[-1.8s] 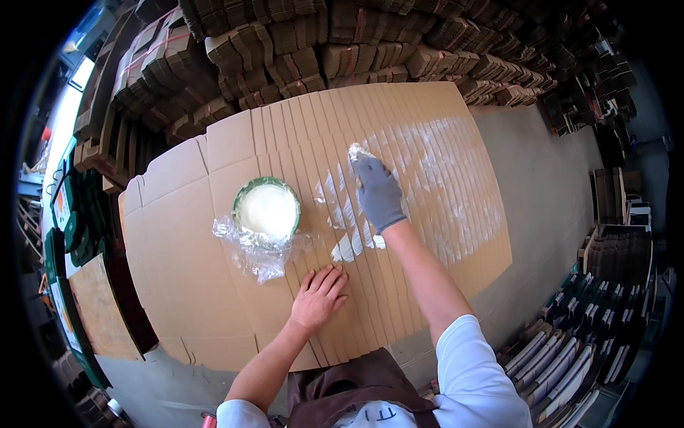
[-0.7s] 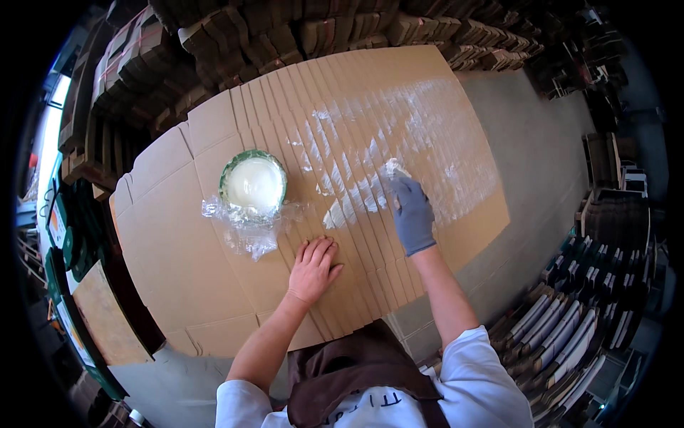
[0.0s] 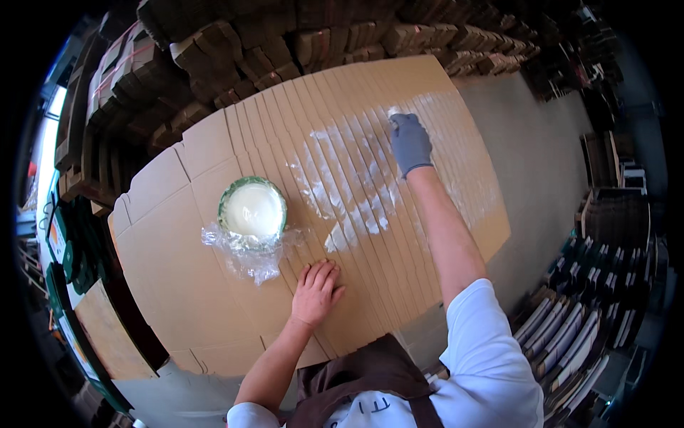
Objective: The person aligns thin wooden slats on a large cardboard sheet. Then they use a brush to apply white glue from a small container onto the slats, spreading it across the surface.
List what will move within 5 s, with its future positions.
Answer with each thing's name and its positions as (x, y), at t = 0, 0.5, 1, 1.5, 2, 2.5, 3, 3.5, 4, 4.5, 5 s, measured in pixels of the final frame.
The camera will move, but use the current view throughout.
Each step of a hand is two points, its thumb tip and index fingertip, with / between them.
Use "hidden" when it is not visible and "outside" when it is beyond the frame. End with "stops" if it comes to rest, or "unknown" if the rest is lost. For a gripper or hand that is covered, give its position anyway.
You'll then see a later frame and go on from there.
glue brush with wooden handle: (397, 118) (419, 214) (402, 208) (427, 170) (428, 237) (421, 253) (390, 279) (430, 221) (449, 244) (439, 225) (346, 246)
left hand: (340, 289)/(335, 269) (332, 284)/(328, 266) (329, 283)/(326, 265) (329, 285)/(327, 267) (328, 282)/(326, 265) (327, 279)/(325, 263) (328, 279)/(325, 263) (327, 277)/(325, 260) (325, 279)/(323, 263) (322, 285)/(321, 266) (309, 281)/(304, 262)
right hand: (389, 135)/(384, 128) (402, 243)/(402, 229) (404, 229)/(400, 220) (434, 178)/(432, 171) (418, 262)/(414, 249) (420, 273)/(417, 267) (399, 287)/(399, 284) (403, 242)/(403, 237) (455, 252)/(450, 242) (435, 245)/(438, 229) (359, 258)/(353, 250)

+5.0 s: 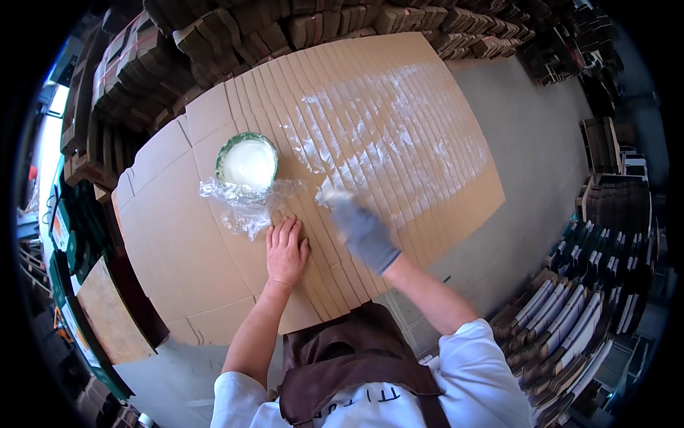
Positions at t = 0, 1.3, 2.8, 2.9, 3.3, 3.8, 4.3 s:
glue brush with wooden handle: (338, 200) (409, 134) (349, 240) (367, 224) (428, 194) (371, 210) (452, 137)
left hand: (304, 240)/(298, 220) (302, 246)/(296, 226) (301, 237)/(297, 219) (301, 237)/(297, 219) (300, 234)/(296, 216) (294, 241)/(291, 223) (292, 250)/(289, 230)
right hand: (350, 213)/(345, 204) (406, 147)/(403, 143) (370, 248)/(363, 236) (378, 242)/(370, 229) (420, 217)/(416, 204) (390, 219)/(380, 207) (453, 150)/(452, 140)

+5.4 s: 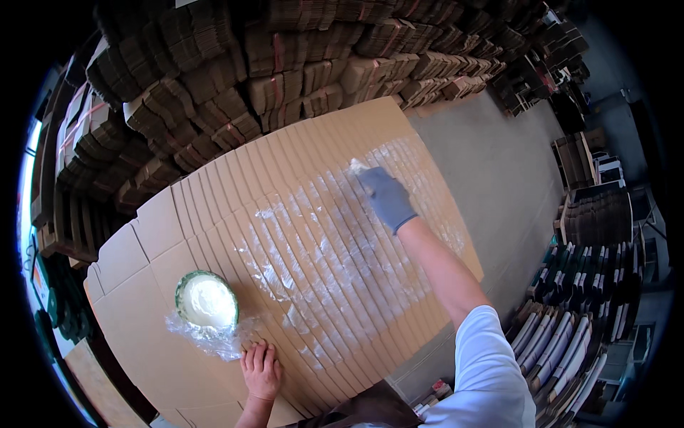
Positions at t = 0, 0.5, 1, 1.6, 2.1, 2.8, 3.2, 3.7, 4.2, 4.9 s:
glue brush with wooden handle: (360, 171) (326, 178) (315, 193) (350, 172) (262, 225) (286, 199) (339, 178) (363, 167) (301, 235) (326, 202)
right hand: (370, 185)/(362, 176) (338, 194)/(331, 184) (321, 174)/(321, 179) (357, 158)/(355, 167) (281, 236)/(271, 226) (293, 217)/(283, 210) (343, 199)/(334, 180) (358, 180)/(354, 171) (316, 254)/(302, 244) (332, 224)/(322, 215)

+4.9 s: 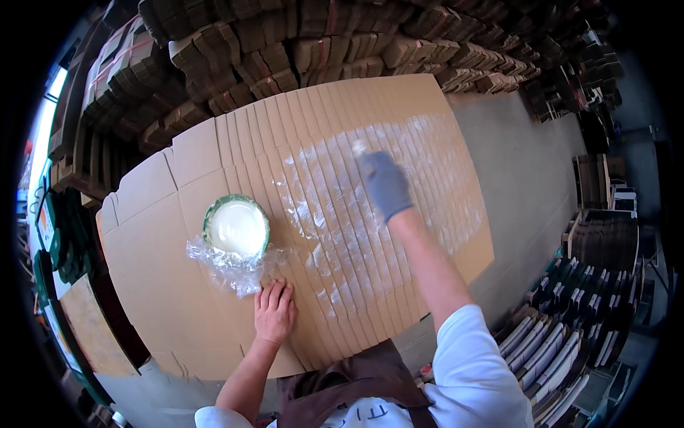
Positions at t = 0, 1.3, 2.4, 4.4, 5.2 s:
glue brush with wooden handle: (363, 154) (398, 147) (395, 192) (379, 238) (381, 232)
right hand: (366, 176)/(358, 165) (398, 157)/(397, 149) (397, 216)/(390, 206) (387, 261)/(379, 252) (387, 249)/(380, 240)

